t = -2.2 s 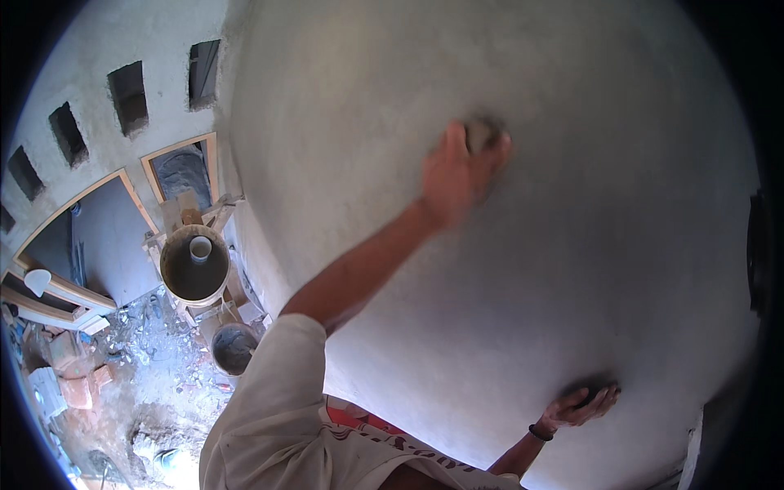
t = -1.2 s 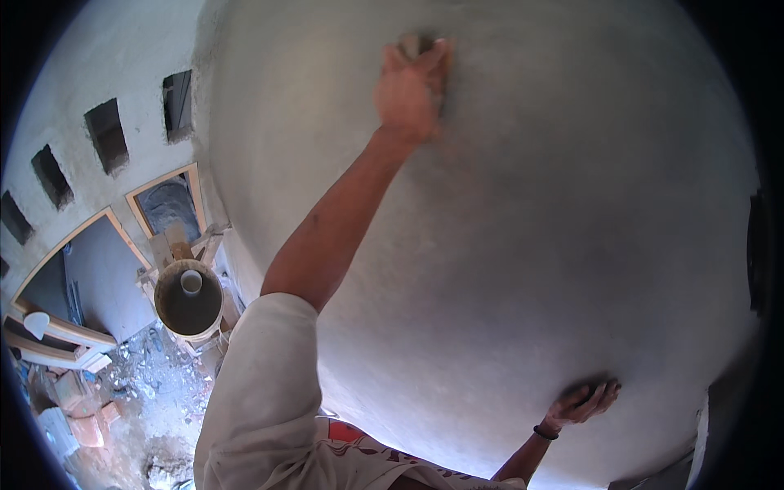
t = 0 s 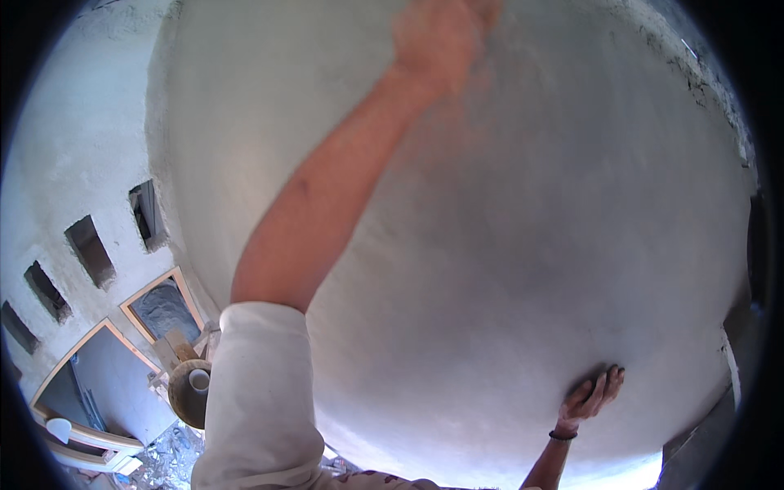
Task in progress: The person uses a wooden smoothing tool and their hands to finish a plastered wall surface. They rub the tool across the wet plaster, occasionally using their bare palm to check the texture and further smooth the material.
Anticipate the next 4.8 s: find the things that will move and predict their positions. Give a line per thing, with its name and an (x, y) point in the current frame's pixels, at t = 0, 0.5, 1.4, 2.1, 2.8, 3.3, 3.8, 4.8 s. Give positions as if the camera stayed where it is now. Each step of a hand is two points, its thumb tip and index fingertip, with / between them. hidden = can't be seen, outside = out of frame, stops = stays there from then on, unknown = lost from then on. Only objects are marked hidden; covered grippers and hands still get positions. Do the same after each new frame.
wooden-handled smoothing trowel: (485, 15) (471, 21) (528, 25) (366, 168) (355, 237) (349, 272) (371, 350) (361, 370)
left hand: (484, 25)/(476, 19) (502, 30)/(492, 13) (543, 18)/(539, 0) (370, 148)/(365, 137) (324, 80)/(323, 70) (357, 270)/(337, 269) (369, 344)/(362, 329) (353, 365)/(344, 358)
right hand: (593, 383)/(605, 371) (597, 383)/(609, 371) (595, 382)/(606, 370) (600, 380)/(613, 366) (597, 380)/(609, 364) (599, 378)/(621, 363) stops

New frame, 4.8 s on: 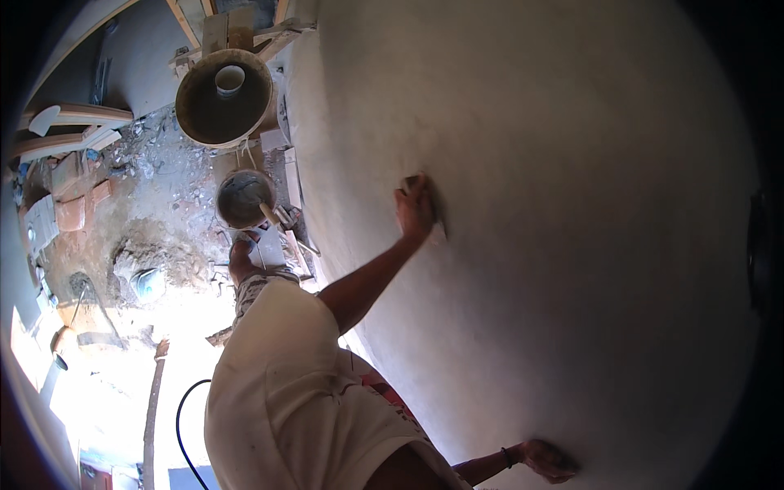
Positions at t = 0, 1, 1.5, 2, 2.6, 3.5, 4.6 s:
wooden-handled smoothing trowel: (428, 205) (461, 83) (460, 121) (492, 112) (411, 86) (335, 220) (314, 209)
left hand: (425, 191)/(422, 175) (464, 74)/(468, 56) (475, 121)/(481, 100) (501, 121)/(515, 103) (412, 64)/(413, 52) (330, 205)/(331, 188) (307, 192)/(307, 177)
right hand: (561, 460)/(579, 468) (563, 460)/(578, 471) (562, 459)/(579, 469) (564, 456)/(583, 464) (567, 457)/(583, 468) (484, 150)/(477, 108) (464, 162)/(461, 123)

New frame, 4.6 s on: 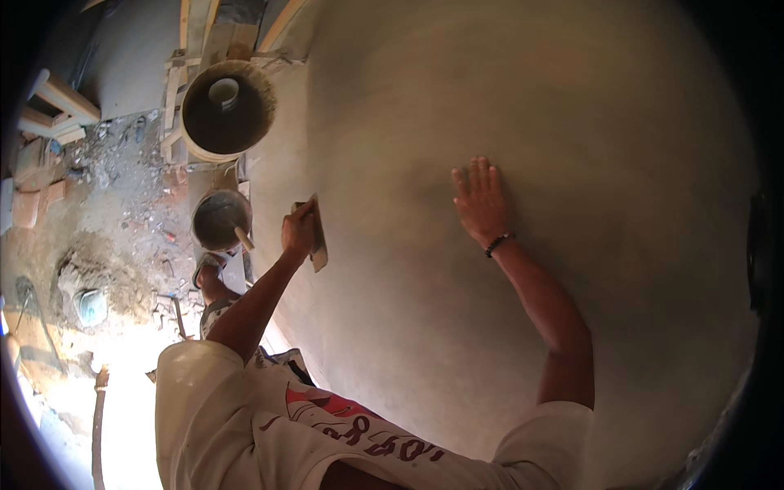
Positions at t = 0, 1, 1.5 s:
wooden-handled smoothing trowel: (314, 232) (318, 245) (356, 253)
left hand: (310, 215)/(310, 201) (313, 227)/(318, 213) (353, 237)/(360, 224)
right hand: (456, 197)/(457, 168) (552, 245)/(569, 213) (629, 265)/(657, 243)

